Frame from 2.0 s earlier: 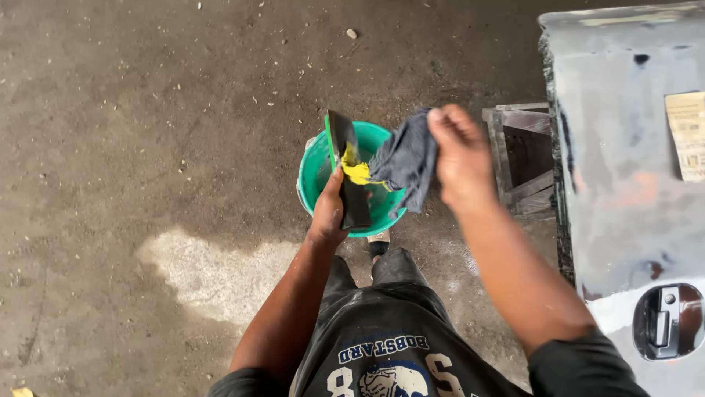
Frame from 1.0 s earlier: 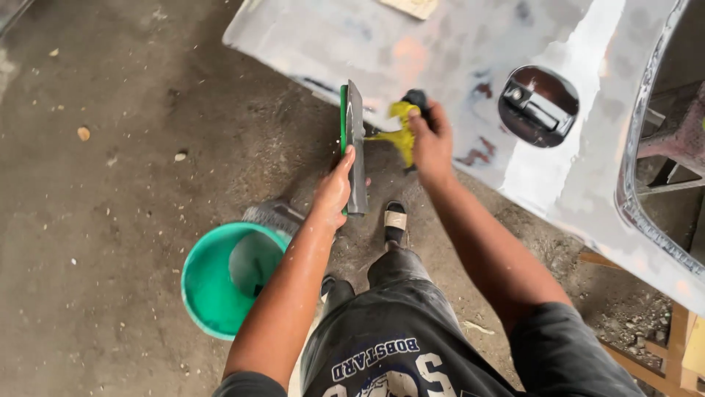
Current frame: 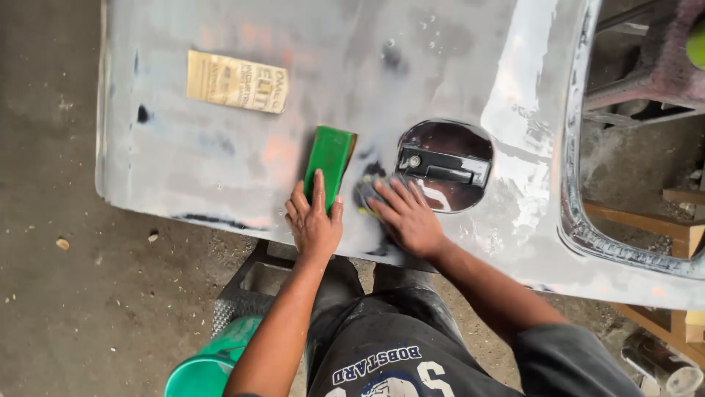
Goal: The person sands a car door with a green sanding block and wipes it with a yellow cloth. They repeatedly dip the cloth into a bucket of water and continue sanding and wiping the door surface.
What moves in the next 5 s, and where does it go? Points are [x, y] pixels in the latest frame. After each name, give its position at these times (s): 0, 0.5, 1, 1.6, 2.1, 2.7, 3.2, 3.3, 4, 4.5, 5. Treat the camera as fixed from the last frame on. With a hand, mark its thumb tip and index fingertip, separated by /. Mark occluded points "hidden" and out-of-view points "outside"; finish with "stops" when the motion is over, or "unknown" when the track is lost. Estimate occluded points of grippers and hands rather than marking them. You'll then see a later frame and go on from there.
green sanding block: [326, 174] [389, 96] [380, 105] [379, 114] [370, 103] [371, 116] [371, 98] [374, 146] [383, 236] [470, 252] [489, 242]
yellow and grey cloth: [376, 193] [450, 198] [444, 198] [442, 199] [442, 197] [448, 195] [446, 195] [444, 195] [452, 199] [552, 251] [573, 258]
left hand: [340, 200]/[318, 171] [391, 128]/[389, 90] [380, 135]/[384, 96] [375, 144]/[381, 107] [367, 142]/[374, 104] [368, 148]/[374, 108] [369, 133]/[371, 92] [368, 172]/[377, 135] [376, 255]/[383, 225] [466, 276]/[476, 245] [484, 265]/[496, 235]
right hand: [388, 223]/[372, 198] [435, 214]/[442, 190] [432, 212]/[440, 190] [430, 214]/[438, 190] [430, 212]/[438, 188] [434, 210]/[442, 187] [432, 211]/[440, 186] [433, 210]/[441, 187] [437, 214]/[445, 191] [537, 267]/[552, 248] [563, 275]/[581, 257]

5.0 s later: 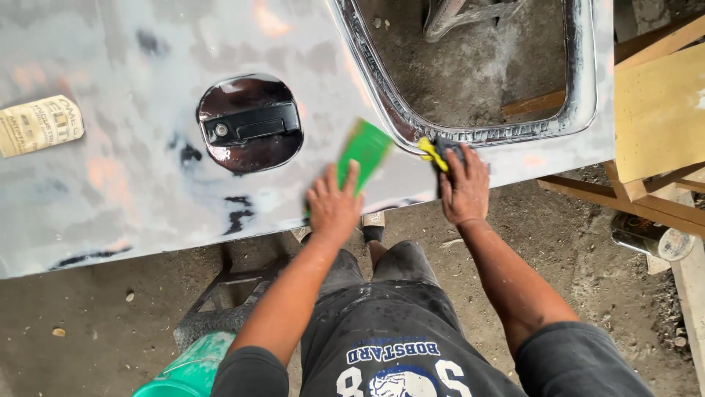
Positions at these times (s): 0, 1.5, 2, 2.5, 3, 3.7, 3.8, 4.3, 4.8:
green sanding block: [352, 172] outside outside [222, 29] [268, 2] outside outside outside outside
yellow and grey cloth: [445, 154] [298, 35] [302, 31] [305, 30] [308, 28] [313, 28] [314, 29] stops
left hand: [361, 196]/[354, 161] [164, 20]/outside [196, 20]/outside [232, 67]/[220, 19] [266, 28]/outside outside outside outside outside
right hand: [444, 175]/[452, 150] [295, 66]/[295, 29] [295, 60]/[303, 24] [297, 59]/[305, 24] [297, 55]/[306, 22] [300, 58]/[309, 23] [301, 58]/[309, 24] [303, 58]/[310, 25] [306, 59]/[315, 27]

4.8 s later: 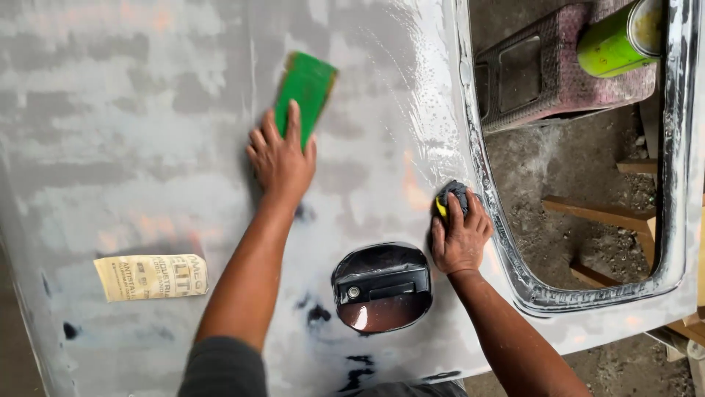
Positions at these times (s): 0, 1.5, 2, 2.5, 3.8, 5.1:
green sanding block: [297, 108] [281, 130] [337, 96] [339, 103] [316, 164] [444, 182]
yellow and grey cloth: [452, 201] [451, 200] [445, 202] [447, 202] [468, 228] [474, 221]
left hand: [313, 140]/[293, 102] [307, 158]/[285, 123] [353, 129]/[334, 89] [356, 136]/[339, 97] [329, 193]/[311, 159] [437, 206]/[460, 175]
right hand: [435, 222]/[451, 195] [436, 223]/[450, 194] [430, 227]/[444, 199] [430, 224]/[445, 194] [448, 244]/[466, 218] [454, 238]/[471, 212]

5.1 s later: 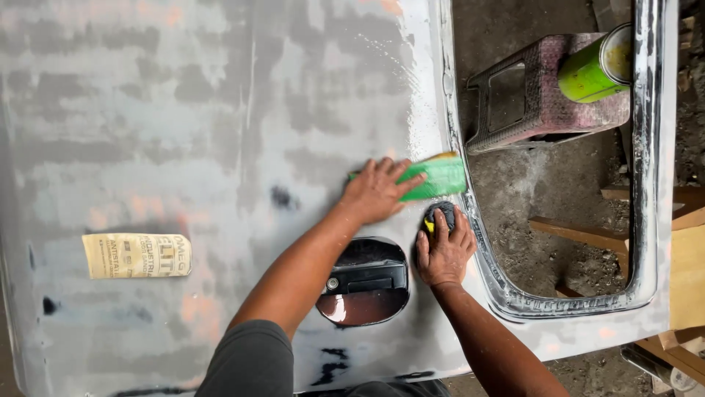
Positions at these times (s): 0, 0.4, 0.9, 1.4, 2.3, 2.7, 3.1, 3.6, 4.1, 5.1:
green sanding block: [411, 181] [349, 186] [352, 218] [338, 158] [327, 85] [309, 198] [264, 258] [264, 264] [263, 263] [293, 166]
yellow and grey cloth: [439, 218] [437, 219] [435, 218] [434, 220] [430, 222] [432, 219] [339, 94] [343, 133] [242, 181] [423, 206]
left hand: [405, 204]/[426, 174] [348, 219]/[352, 181] [344, 239]/[354, 206] [342, 190]/[336, 154] [352, 121]/[337, 84] [312, 228]/[309, 191] [280, 288]/[258, 260] [277, 294]/[256, 265] [275, 295]/[254, 266] [302, 195]/[291, 160]
right hand: [421, 235]/[437, 210] [419, 234]/[436, 210] [417, 234]/[434, 209] [415, 236]/[432, 212] [412, 237]/[428, 213] [414, 234]/[431, 208] [317, 120]/[330, 83] [342, 149]/[334, 126] [246, 205]/[227, 194] [412, 222]/[424, 197]

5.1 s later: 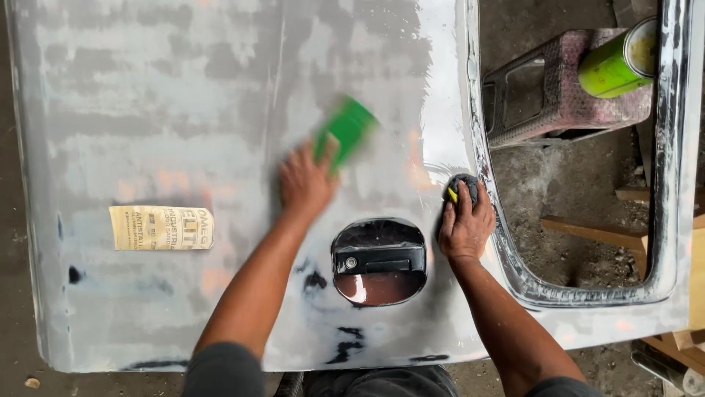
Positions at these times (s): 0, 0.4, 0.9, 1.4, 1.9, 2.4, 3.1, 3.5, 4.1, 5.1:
green sanding block: [334, 143] [377, 195] [352, 164] [299, 213] [306, 251] [328, 293] [394, 348] outside outside outside
yellow and grey cloth: [462, 191] [466, 190] [466, 190] [469, 161] [441, 204] [543, 286] [441, 315] outside outside hidden
left hand: [340, 173]/[333, 136] [369, 219]/[381, 186] [350, 194]/[349, 156] [314, 237]/[293, 208] [324, 276]/[298, 247] [357, 300]/[322, 289] [412, 355]/[375, 335] outside outside outside
right hand: [449, 206]/[463, 182] [453, 204]/[465, 181] [453, 205]/[466, 181] [446, 168]/[472, 147] [447, 235]/[437, 201] [540, 310]/[544, 280] [453, 328]/[439, 311] outside outside outside

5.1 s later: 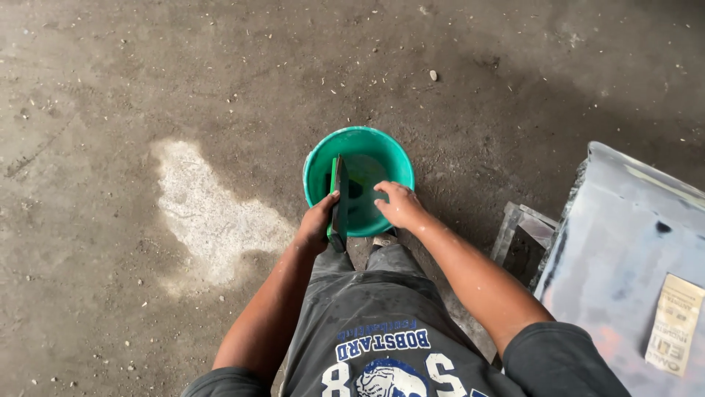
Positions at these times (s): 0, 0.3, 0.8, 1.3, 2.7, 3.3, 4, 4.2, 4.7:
green sanding block: [337, 203] [343, 200] [370, 200] [346, 184] [352, 164] [331, 172] [358, 148] [367, 162] [352, 167]
yellow and grey cloth: hidden hidden hidden [381, 175] [367, 175] [377, 169] [381, 130] [381, 130] [379, 148]
left hand: [335, 193]/[349, 200] [340, 190]/[353, 195] [365, 191]/[377, 197] [343, 173]/[356, 180] [349, 154]/[360, 164] [330, 164]/[338, 171] [351, 141]/[370, 148] [362, 151]/[380, 161] [352, 154]/[361, 159]
right hand: [377, 201]/[378, 187] [376, 203]/[379, 189] [388, 199]/[385, 191] [390, 181]/[393, 176] [358, 171]/[366, 174] [379, 184]/[383, 171] [393, 126]/[399, 110] [378, 121]/[383, 117] [372, 134]/[381, 138]

